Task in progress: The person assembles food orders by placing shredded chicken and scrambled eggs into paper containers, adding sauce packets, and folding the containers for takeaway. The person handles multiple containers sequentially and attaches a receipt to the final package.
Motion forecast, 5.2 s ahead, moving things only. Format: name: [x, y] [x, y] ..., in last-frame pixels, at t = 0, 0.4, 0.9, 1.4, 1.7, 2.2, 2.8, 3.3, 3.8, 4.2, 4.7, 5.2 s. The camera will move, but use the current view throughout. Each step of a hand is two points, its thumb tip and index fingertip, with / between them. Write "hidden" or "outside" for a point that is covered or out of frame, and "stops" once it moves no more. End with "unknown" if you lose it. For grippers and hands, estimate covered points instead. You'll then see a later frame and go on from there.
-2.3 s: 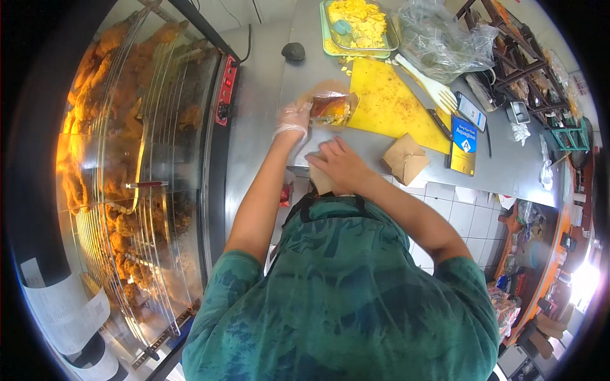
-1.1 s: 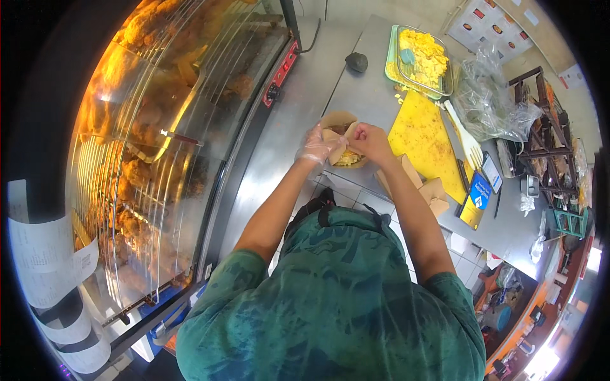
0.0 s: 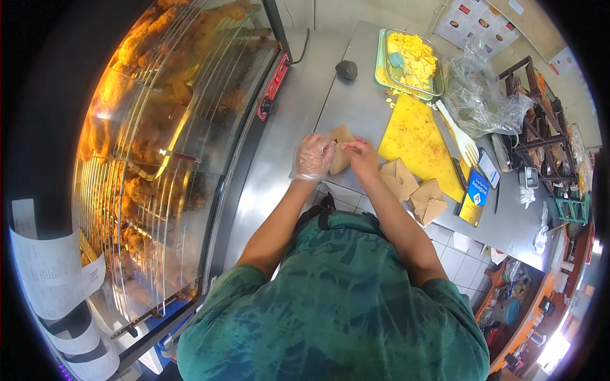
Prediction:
brown paper takeaway box: [336, 150] [336, 149] [334, 148] [333, 146] [333, 146] [332, 145] [332, 147] [329, 146] [329, 147] [332, 148] [331, 147] [351, 179]
brown paper takeaway box: [397, 179] [397, 179] [397, 179] [397, 179] [397, 179] [397, 179] [397, 179] [397, 179] [397, 179] [397, 179] [389, 179] [373, 173]
left hand: [331, 146]/[331, 142] [333, 148]/[332, 144] [335, 147]/[332, 145] [332, 146]/[331, 143] [332, 140]/[327, 142] [335, 139]/[328, 141] [334, 145]/[329, 144] [331, 144]/[327, 144] [330, 144]/[330, 142] [331, 159]/[331, 134] [334, 175]/[306, 138] [356, 197]/[354, 150]
right hand: [341, 147]/[343, 145] [340, 146]/[341, 143] [338, 146]/[339, 144] [336, 145]/[338, 143] [335, 144]/[337, 141] [336, 139]/[337, 140] [334, 140]/[336, 140] [335, 140]/[335, 140] [334, 141]/[335, 139] [346, 135]/[349, 131] [380, 192]/[397, 157] [372, 191]/[372, 146]

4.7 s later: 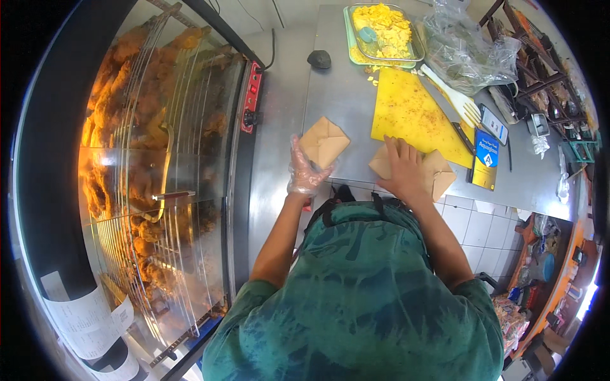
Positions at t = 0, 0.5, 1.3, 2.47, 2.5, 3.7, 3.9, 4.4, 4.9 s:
brown paper takeaway box: [324, 142] [351, 169] hidden hidden hidden hidden hidden hidden hidden
brown paper takeaway box: [389, 162] [365, 162] [375, 166] [523, 192] [529, 192] [545, 182] stops
brown paper takeaway box: [437, 174] [437, 174] [428, 175] [559, 212] [563, 211] [556, 180] [554, 179] hidden hidden
left hand: [334, 169]/[298, 139] [360, 187]/[348, 139] [371, 187]/[367, 149] [513, 209]/[517, 179] [518, 208]/[523, 178] [522, 195]/[530, 163] [509, 202]/[515, 174] [408, 248]/[401, 239] [335, 299]/[331, 300]
right hand: [383, 177]/[392, 136] [371, 180]/[358, 135] [426, 196]/[441, 157] [551, 221]/[569, 206] [556, 222]/[573, 205] [554, 200]/[560, 168] [555, 199]/[562, 167] [479, 161]/[478, 136] [66, 271]/[48, 214]

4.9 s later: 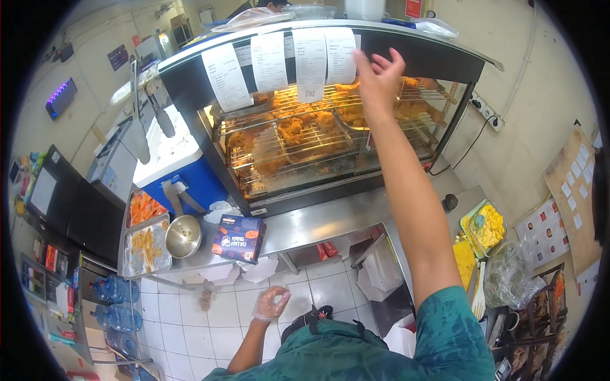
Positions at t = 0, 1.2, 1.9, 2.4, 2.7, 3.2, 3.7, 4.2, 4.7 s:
brown paper takeaway box: hidden outside outside outside outside outside [478, 377] [490, 379] outside
white printed receipt: [341, 55] hidden hidden hidden hidden outside outside outside hidden
left hand: [292, 296]/[288, 293] outside outside outside outside [482, 372]/[479, 361] [473, 367]/[471, 354] [486, 375]/[484, 361] outside/[483, 375]
right hand: [359, 59]/[381, 53] outside outside outside outside [511, 350]/[513, 343] [499, 336]/[496, 336] [510, 358]/[507, 361] outside

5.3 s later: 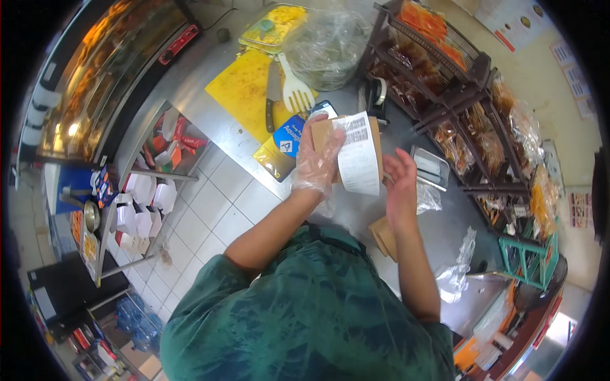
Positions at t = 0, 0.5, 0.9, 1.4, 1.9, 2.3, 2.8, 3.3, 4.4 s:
brown paper takeaway box: [347, 150] [350, 148] [363, 192] [316, 199] [264, 200] [273, 201] [304, 220] [394, 256] [406, 239]
white printed receipt: [356, 153] [345, 163] [347, 187] [323, 192] [294, 198] [302, 203] [335, 236] [385, 241] [407, 240]
left hand: [344, 133]/[329, 119] [318, 121]/[335, 125] [331, 147]/[361, 162] [287, 159]/[316, 139] [240, 156]/[301, 138] [271, 150]/[327, 144] [310, 175]/[365, 188] [406, 208]/[416, 223] [358, 184]/[363, 186]
right hand: [395, 165]/[391, 153] [355, 200]/[360, 201] [371, 203]/[377, 191] [382, 123]/[393, 119] [380, 132]/[378, 135] [376, 142]/[374, 141] [358, 227]/[369, 208] [442, 240]/[446, 221] [416, 264]/[432, 251]

